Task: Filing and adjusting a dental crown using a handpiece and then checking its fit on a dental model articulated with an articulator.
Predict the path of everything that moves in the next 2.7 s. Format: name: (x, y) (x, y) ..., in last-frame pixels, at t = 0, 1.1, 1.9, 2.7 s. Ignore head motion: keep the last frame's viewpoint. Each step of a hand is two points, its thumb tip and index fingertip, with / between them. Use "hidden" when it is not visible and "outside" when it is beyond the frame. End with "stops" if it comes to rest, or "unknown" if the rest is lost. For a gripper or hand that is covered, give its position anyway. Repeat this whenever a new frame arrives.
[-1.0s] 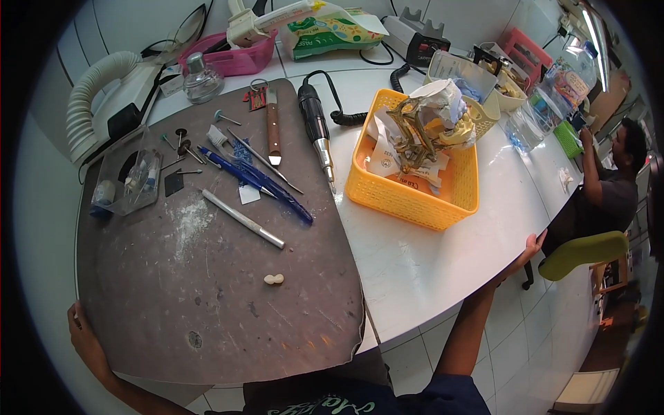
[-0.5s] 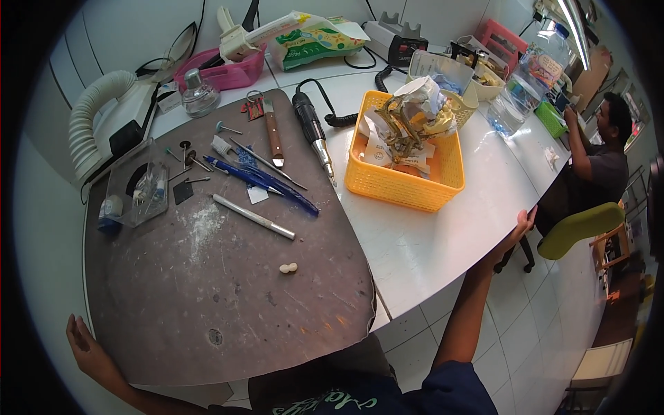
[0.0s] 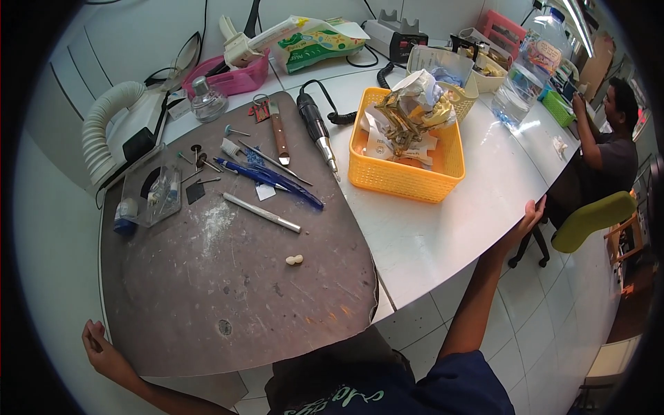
yellow plastic basket with dental articulator: (406, 149) (406, 149) (406, 149) (444, 179)
left hand: (89, 325)/(88, 321) (100, 315)/(94, 312) (100, 327)/(95, 321) (105, 325)/(99, 315)
right hand: (534, 206)/(536, 192) (531, 202)/(541, 194) (532, 207)/(543, 197) (466, 229)/(489, 223)

